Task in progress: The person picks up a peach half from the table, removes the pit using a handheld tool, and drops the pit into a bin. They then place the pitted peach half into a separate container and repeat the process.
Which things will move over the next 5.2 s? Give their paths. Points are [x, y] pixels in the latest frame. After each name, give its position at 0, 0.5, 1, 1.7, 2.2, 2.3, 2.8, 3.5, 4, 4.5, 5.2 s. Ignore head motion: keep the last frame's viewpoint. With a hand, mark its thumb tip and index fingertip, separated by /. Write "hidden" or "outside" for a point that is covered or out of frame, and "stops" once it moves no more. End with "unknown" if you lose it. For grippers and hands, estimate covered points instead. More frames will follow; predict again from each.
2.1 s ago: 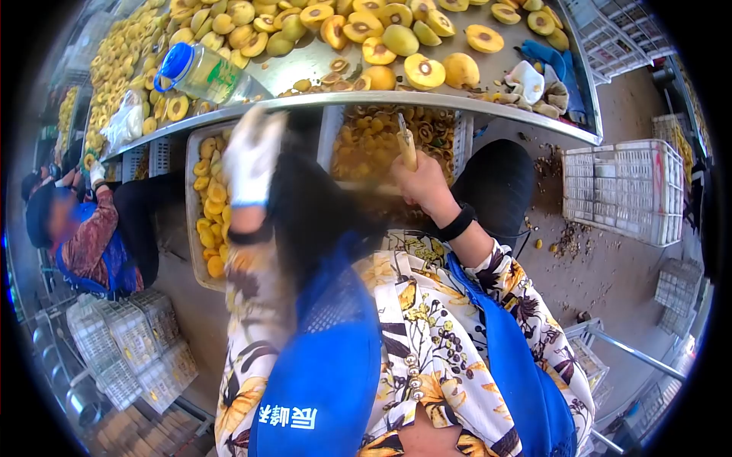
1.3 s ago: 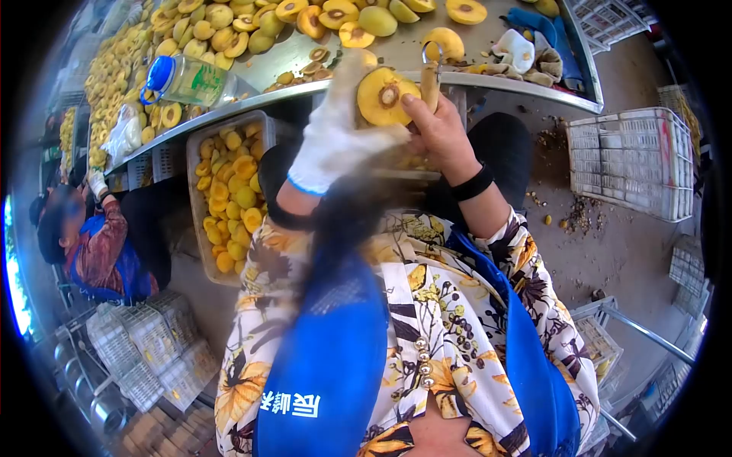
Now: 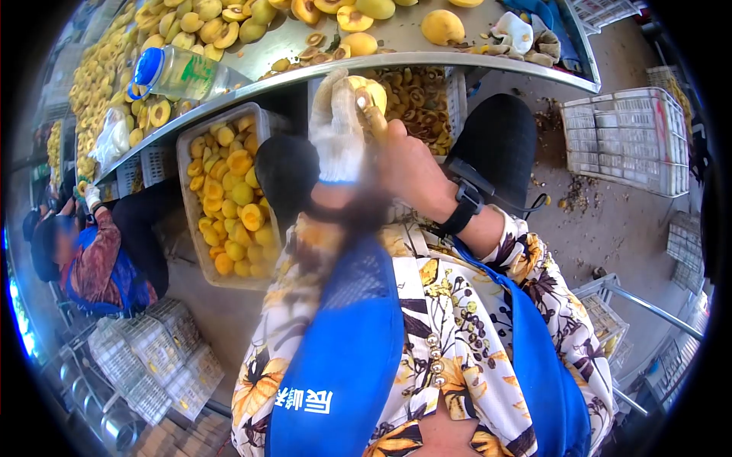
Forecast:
wooden-handled pitting tool: [374, 118] [361, 143] [359, 144] [360, 125] [379, 119] [386, 110] [407, 54] [364, 102] [358, 128] [355, 123] [396, 117]
yellow peach half: [366, 98] [349, 113] [360, 116] [308, 107] hidden hidden hidden hidden hidden hidden hidden
yellow peach half: [356, 19] [356, 19] [356, 19] [356, 19] [356, 19] [356, 19] [357, 36] [345, 89] [350, 104] [344, 111] hidden
yellow peach half: [359, 45] [359, 45] [359, 45] [359, 45] [359, 45] [359, 45] [359, 45] [359, 45] [359, 45] [359, 45] [340, 42]
left hand: [347, 84]/[349, 73] [331, 95]/[334, 95] [334, 83]/[360, 95] [273, 89]/[304, 88] [248, 76]/[229, 73] [331, 19]/[307, 12] [353, 43]/[338, 20] [314, 77]/[330, 71] [334, 85]/[338, 84] [315, 94]/[342, 98] [374, 43]/[356, 35]
right hand: [380, 137]/[386, 152] [354, 173]/[358, 168] [355, 179]/[357, 173] [352, 166]/[348, 154] [369, 138]/[377, 138] [378, 133]/[385, 135] [390, 70]/[400, 53] [367, 127]/[380, 117] [363, 151]/[373, 144] [360, 141]/[354, 157] [389, 139]/[394, 140]

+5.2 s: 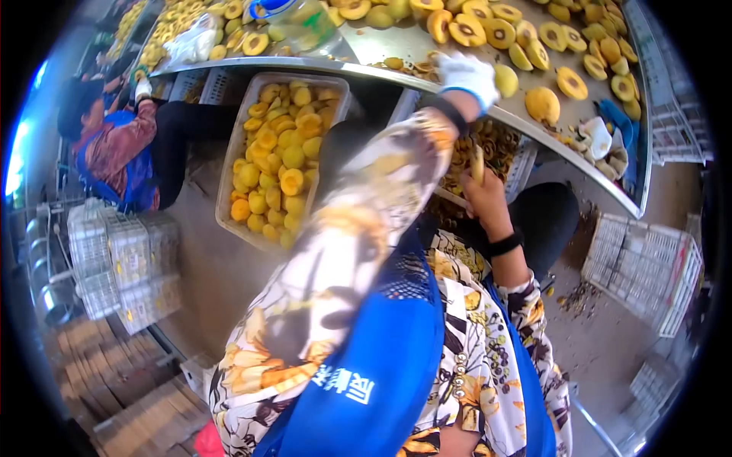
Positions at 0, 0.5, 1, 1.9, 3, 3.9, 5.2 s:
wooden-handled pitting tool: [477, 161] [484, 151] [456, 136] [444, 160] [460, 151] [518, 166] [488, 134]
yellow peach half: [466, 75] [458, 67] [447, 119] [451, 132] [414, 108] hidden hidden
greenish peach half: [503, 80] [503, 80] [503, 80] [503, 80] [503, 80] hidden [463, 127]
left hand: [489, 90]/[476, 74] [450, 44]/[461, 54] [430, 72]/[456, 93] [453, 97]/[460, 116] [360, 78]/[418, 86] [518, 95]/[515, 77] [447, 92]/[472, 110]
right hand: [463, 176]/[466, 180] [471, 164]/[478, 161] [456, 164]/[467, 163] [435, 177]/[434, 180] [444, 170]/[448, 171] [501, 174]/[507, 173] [471, 145]/[483, 138]

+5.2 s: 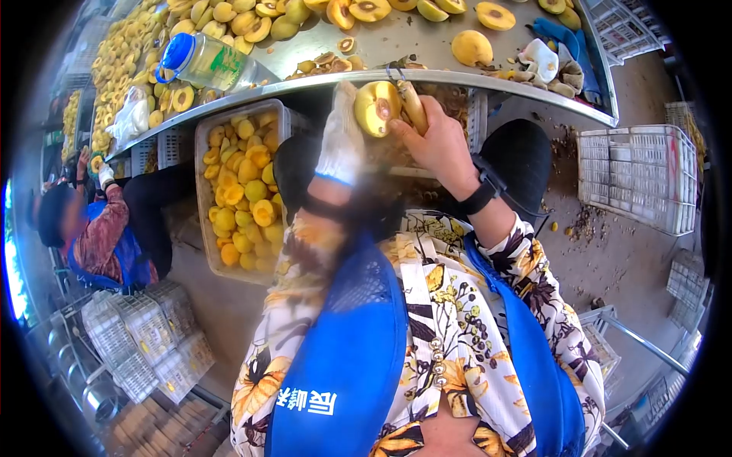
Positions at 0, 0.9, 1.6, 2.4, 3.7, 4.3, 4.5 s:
wooden-handled pitting tool: [411, 103] [410, 131] [390, 145] [392, 153] [472, 142] [430, 97] [421, 116]
greenish peach half: [377, 109] [385, 117] [378, 125] [393, 130] hidden hidden hidden
large orange-yellow peach half: [471, 48] [471, 48] [471, 48] [471, 48] [488, 54] [401, 121] [393, 121]
left hand: [348, 81]/[385, 87] [370, 104]/[374, 91] [362, 92]/[376, 104] [381, 102]/[387, 101] [489, 63]/[491, 42] [401, 100]/[411, 101] [368, 104]/[391, 104]
right hand: [395, 123]/[409, 109] [406, 154]/[422, 152] [393, 169]/[401, 163] [384, 179]/[389, 178] [460, 156]/[464, 158] [414, 117]/[420, 103] [412, 135]/[426, 131]

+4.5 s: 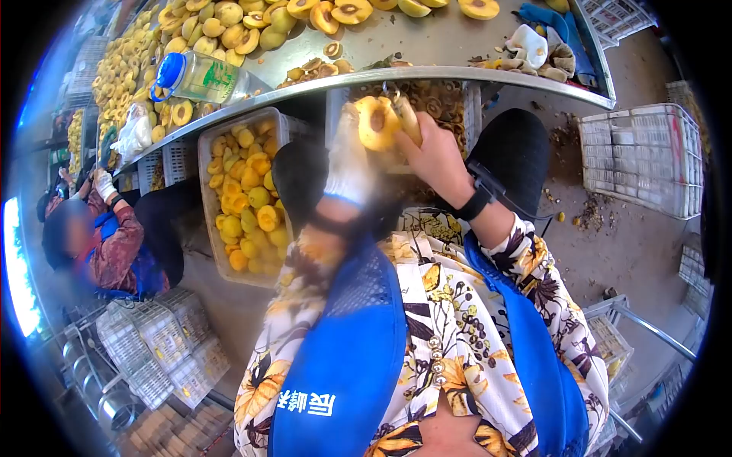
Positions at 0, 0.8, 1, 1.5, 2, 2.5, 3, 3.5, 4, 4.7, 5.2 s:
wooden-handled pitting tool: [405, 115] [394, 145] [386, 150] [377, 149] [379, 153] [410, 120] [385, 105] [349, 137] [377, 131] [390, 62] [348, 122]
large orange-yellow peach half: [377, 122] [380, 130] [374, 134] [377, 129] [381, 125] [330, 122] [364, 132] [270, 168] hidden hidden hidden
yellow peach half: [351, 11] [351, 11] [351, 11] [351, 11] [351, 11] [351, 11] [351, 11] [351, 11] [351, 11] [367, 88] [345, 112]
left hand: [349, 108]/[374, 105] [356, 115]/[377, 109] [350, 108]/[373, 109] [355, 107]/[372, 112] [358, 101]/[365, 105] [291, 101]/[335, 98] [339, 114]/[352, 107] [268, 167]/[266, 157] [308, 34]/[291, 13] [370, 103]/[356, 43] [300, 100]/[321, 89]
right hand: [397, 135]/[412, 130] [400, 169]/[408, 165] [390, 172]/[399, 165] [380, 176]/[385, 170] [372, 181]/[371, 177] [397, 137]/[397, 136] [374, 127]/[385, 118] [360, 149]/[363, 139] [382, 146]/[383, 127] [376, 79]/[367, 79] [353, 143]/[365, 130]

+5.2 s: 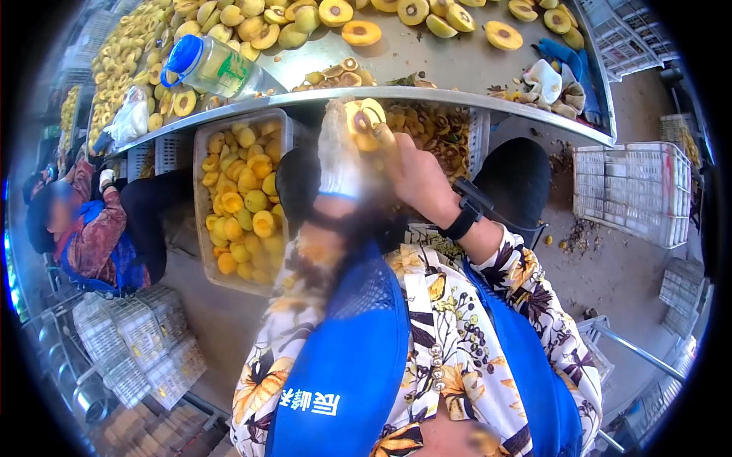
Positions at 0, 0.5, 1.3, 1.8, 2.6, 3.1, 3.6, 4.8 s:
wooden-handled pitting tool: [381, 136] [381, 147] [376, 167] [373, 159] [437, 123] [389, 109] [376, 143] [396, 149]
yellow peach half: [365, 123] [377, 129] [380, 140] [337, 134] hidden hidden hidden hidden
orange-yellow peach half: [361, 33] [361, 33] [361, 33] [361, 33] [392, 31] [364, 108] [362, 128] [303, 139]
left hand: [337, 106]/[357, 98] [356, 111]/[371, 106] [360, 114]/[368, 115] [303, 121]/[329, 124] [399, 43]/[391, 27] [336, 97]/[354, 88] [326, 105]/[353, 106] [276, 119]/[296, 120]
right hand: [385, 158]/[395, 146] [392, 174]/[398, 167] [374, 195]/[372, 191] [368, 191]/[365, 185] [411, 134]/[418, 130] [371, 124]/[384, 115] [383, 172]/[391, 166] [388, 186]/[384, 181]

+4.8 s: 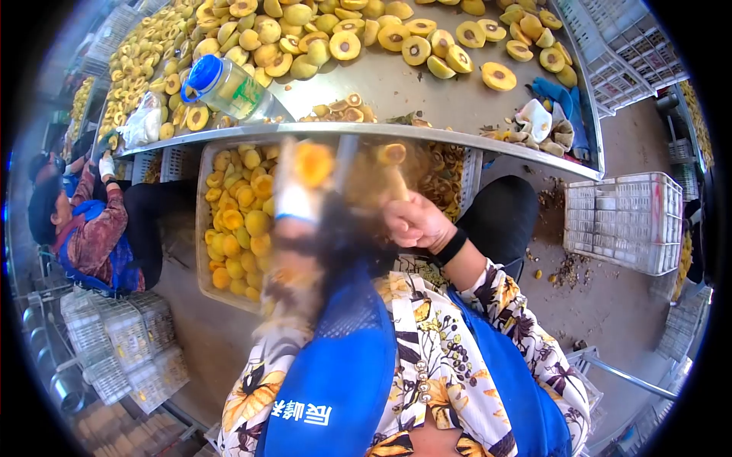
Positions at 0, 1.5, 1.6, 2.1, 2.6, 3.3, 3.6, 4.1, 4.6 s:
wooden-handled pitting tool: [396, 179] [391, 168] [386, 175] [383, 185] [384, 199] [373, 207] [377, 214] [398, 182] [374, 171]
yellow peach half: [344, 46] [362, 157] [366, 159] [378, 168] [383, 175] [375, 183] [380, 187] [358, 183] [348, 182]
left hand: [290, 143]/[307, 145] [354, 151]/[359, 141] [354, 152]/[361, 142] [361, 162]/[367, 149] [369, 163]/[372, 153] [356, 156]/[374, 164] [367, 159]/[374, 163] [333, 164]/[354, 162] [357, 187]/[355, 175]
right hand: [387, 212]/[384, 208] [382, 185]/[395, 163] [383, 196]/[396, 179] [389, 214]/[393, 211] [383, 226]/[384, 221] [371, 237]/[371, 234] [369, 243]/[370, 238] [379, 197]/[390, 190] [377, 186]/[387, 188]

